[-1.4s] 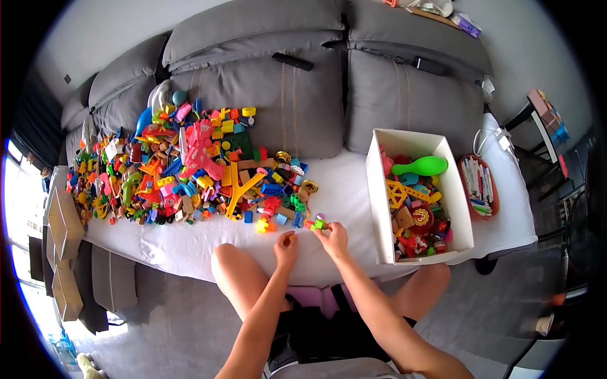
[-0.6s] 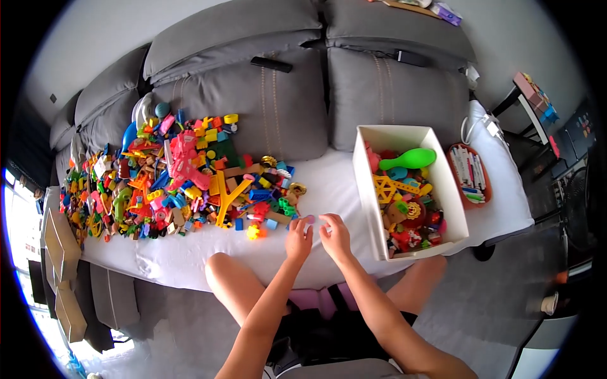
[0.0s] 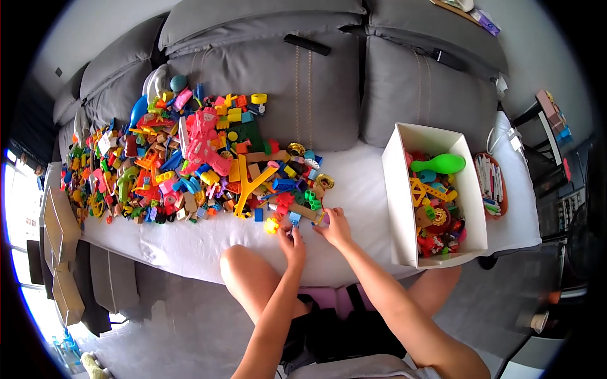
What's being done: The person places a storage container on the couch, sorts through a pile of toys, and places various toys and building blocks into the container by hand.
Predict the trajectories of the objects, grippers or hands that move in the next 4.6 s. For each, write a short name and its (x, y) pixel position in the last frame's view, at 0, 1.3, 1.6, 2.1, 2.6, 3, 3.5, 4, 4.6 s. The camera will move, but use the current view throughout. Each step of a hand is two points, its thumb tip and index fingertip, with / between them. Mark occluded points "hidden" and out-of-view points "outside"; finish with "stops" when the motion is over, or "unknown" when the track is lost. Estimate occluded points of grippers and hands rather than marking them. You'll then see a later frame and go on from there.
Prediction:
yellow Y-shaped piece: (246, 187) (246, 187) (246, 187) (243, 191) (267, 193) (304, 209) (304, 193) (295, 220) (377, 173)
gold round toy: (324, 181) (463, 214) (446, 218) hidden hidden hidden hidden hidden hidden
left hand: (296, 229)/(293, 228) (429, 191)/(428, 183) (416, 206)/(419, 196) (250, 198)/(232, 192) (271, 200)/(255, 193) (296, 218)/(291, 207) (310, 208)/(310, 215) (301, 234)/(303, 238) (387, 191)/(394, 197)
right hand: (316, 227)/(325, 212) (466, 213)/(464, 210) (435, 220)/(456, 215) (298, 158)/(306, 148) (290, 173)/(292, 167) (318, 198)/(321, 192) (341, 203)/(346, 198) (332, 235)/(334, 219) (412, 219)/(418, 209)

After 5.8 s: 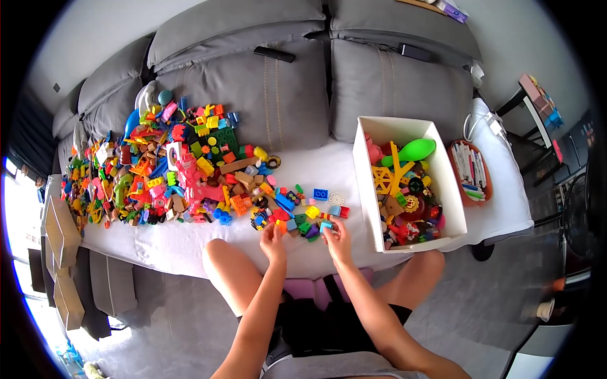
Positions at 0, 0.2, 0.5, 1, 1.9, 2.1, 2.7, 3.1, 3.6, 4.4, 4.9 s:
teal block: (325, 226) (338, 223) (348, 224) (369, 215) hidden hidden hidden hidden hidden hidden hidden
purple block: (312, 231) (312, 231) (312, 231) (312, 231) (312, 231) (312, 231) (314, 227) (322, 231) (331, 236) hidden hidden
small brown block: hidden hidden hidden hidden (325, 219) (339, 218) hidden hidden hidden hidden hidden
small orange piece: hidden hidden hidden hidden (289, 210) (285, 207) (332, 215) hidden hidden hidden hidden
left hand: (276, 227)/(275, 224) (279, 217)/(278, 214) (297, 230)/(298, 215) (297, 197)/(301, 199) (294, 213)/(286, 201) (292, 202)/(286, 202) (318, 225)/(318, 215) (313, 245)/(312, 227) (313, 243)/(312, 234) (314, 240)/(316, 228) (307, 228)/(302, 216)
right hand: (324, 229)/(330, 220) (336, 228)/(342, 217) (345, 228)/(352, 216) (365, 223)/(375, 211) (324, 224)/(326, 211) (331, 220)/(340, 209) (342, 223)/(341, 213) (314, 227)/(314, 222) (334, 234)/(334, 237) (327, 227)/(330, 214) (327, 227)/(333, 224)

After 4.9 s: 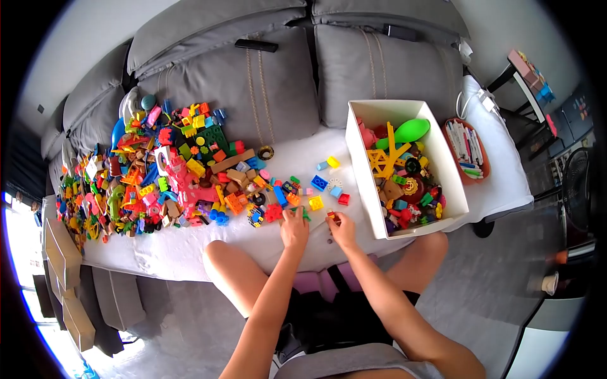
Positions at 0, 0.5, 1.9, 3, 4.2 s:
red block: (343, 199) (343, 199) (334, 224) hidden hidden
yellow square brick: (316, 203) (316, 203) (316, 203) (317, 208) (424, 209)
flat wooden plank: (285, 225) (285, 225) (285, 225) (278, 215) (417, 168)
bright green brick: (304, 216) (334, 167) (401, 202) (401, 202) hidden
left hand: (306, 220)/(300, 209) (346, 173)/(335, 167) (305, 221)/(305, 214) (287, 229)/(282, 217) (301, 218)/(298, 206)
right hand: (327, 217)/(332, 213) (371, 209)/(381, 194) (330, 228)/(337, 217) (312, 210)/(314, 201) (332, 203)/(336, 189)

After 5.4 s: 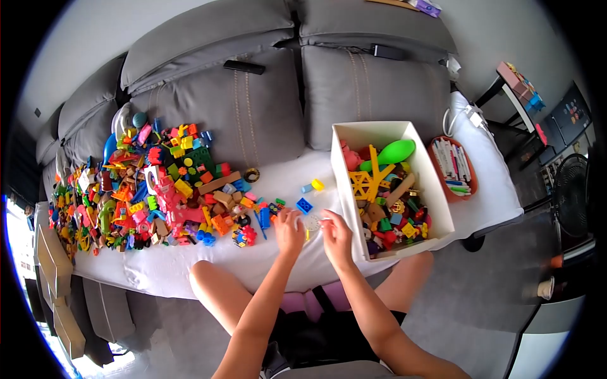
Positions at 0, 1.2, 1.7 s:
blue square brick: (303, 206) (389, 186) (409, 215)
long blue brick: (265, 218) (388, 195) hidden
left hand: (297, 219)/(298, 210) (340, 199)/(341, 190) (291, 234)/(292, 220)
right hand: (326, 224)/(325, 210) (374, 220)/(386, 202) (309, 196)/(307, 178)

